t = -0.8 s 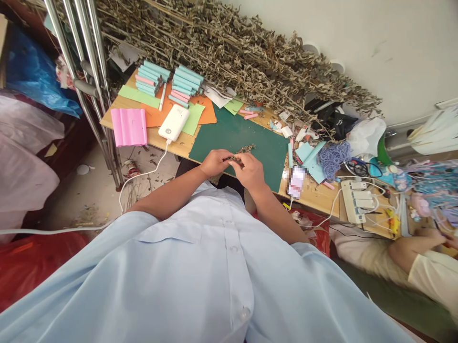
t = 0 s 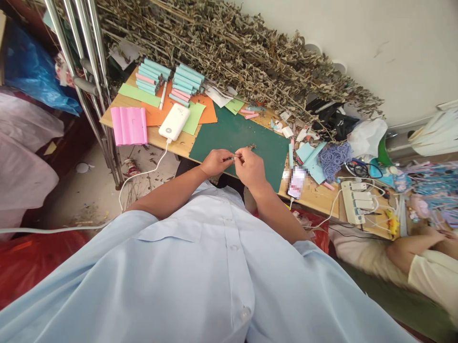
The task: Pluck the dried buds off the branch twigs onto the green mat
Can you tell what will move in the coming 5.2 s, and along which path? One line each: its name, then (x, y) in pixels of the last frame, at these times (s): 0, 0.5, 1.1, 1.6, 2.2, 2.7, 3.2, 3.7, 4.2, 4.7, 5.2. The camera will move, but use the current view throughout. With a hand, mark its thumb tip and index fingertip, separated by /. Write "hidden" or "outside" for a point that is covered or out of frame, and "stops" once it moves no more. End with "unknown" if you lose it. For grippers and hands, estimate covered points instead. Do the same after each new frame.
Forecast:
left hand: (236, 160)/(237, 160) (235, 159)/(236, 161) (238, 162)/(233, 164) (238, 161)/(229, 165) (238, 160)/(231, 163) (238, 161)/(228, 165) (237, 158)/(230, 164) (236, 159)/(235, 162) (235, 159)/(236, 162) (237, 159)/(235, 162) (236, 159)/(231, 165)
right hand: (238, 158)/(235, 156) (236, 164)/(232, 162) (236, 156)/(233, 152) (235, 156)/(232, 147) (237, 157)/(229, 146) (236, 157)/(230, 149) (238, 164)/(229, 157) stops

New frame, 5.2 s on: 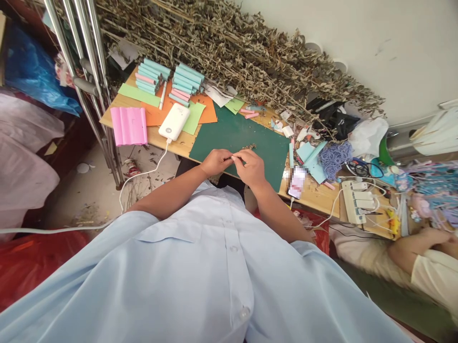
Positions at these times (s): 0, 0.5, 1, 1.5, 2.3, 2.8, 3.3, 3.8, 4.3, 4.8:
left hand: (237, 159)/(231, 164) (236, 160)/(230, 165) (236, 160)/(236, 161) (235, 160)/(231, 164) (235, 158)/(234, 157) (234, 156)/(232, 155) stops
right hand: (235, 156)/(231, 158) (236, 161)/(230, 157) (238, 162)/(234, 156) (231, 161)/(232, 160) (242, 162)/(242, 164) (253, 169)/(249, 172) (251, 171)/(247, 172) (295, 184)/(294, 173) (306, 181)/(308, 165) (311, 185)/(309, 172)

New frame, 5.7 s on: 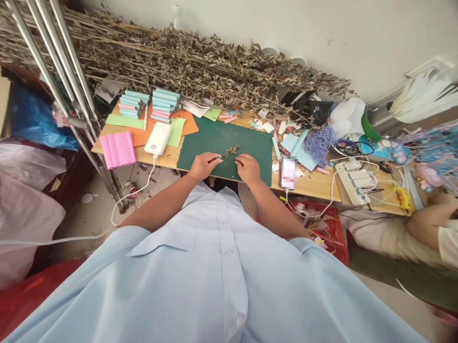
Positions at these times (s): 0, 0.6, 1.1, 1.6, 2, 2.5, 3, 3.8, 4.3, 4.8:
right hand: (238, 161)/(233, 159) (238, 160)/(236, 160) (237, 158)/(237, 156) (233, 159)/(234, 157) (231, 158)/(232, 158) (231, 158)/(233, 155) (229, 158)/(231, 158) (222, 156)/(223, 156) (221, 159)/(216, 160) (223, 160)/(219, 162)

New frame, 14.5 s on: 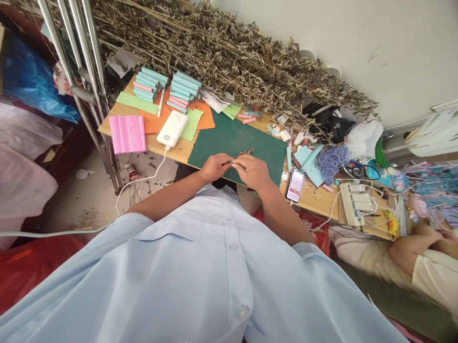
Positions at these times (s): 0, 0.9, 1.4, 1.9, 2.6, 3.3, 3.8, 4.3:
right hand: (236, 163)/(231, 164) (236, 160)/(231, 160) (236, 165)/(230, 163) (235, 162)/(230, 164) (251, 158)/(249, 159) (249, 158)/(245, 157) (241, 159)/(240, 157) (235, 162)/(230, 163)

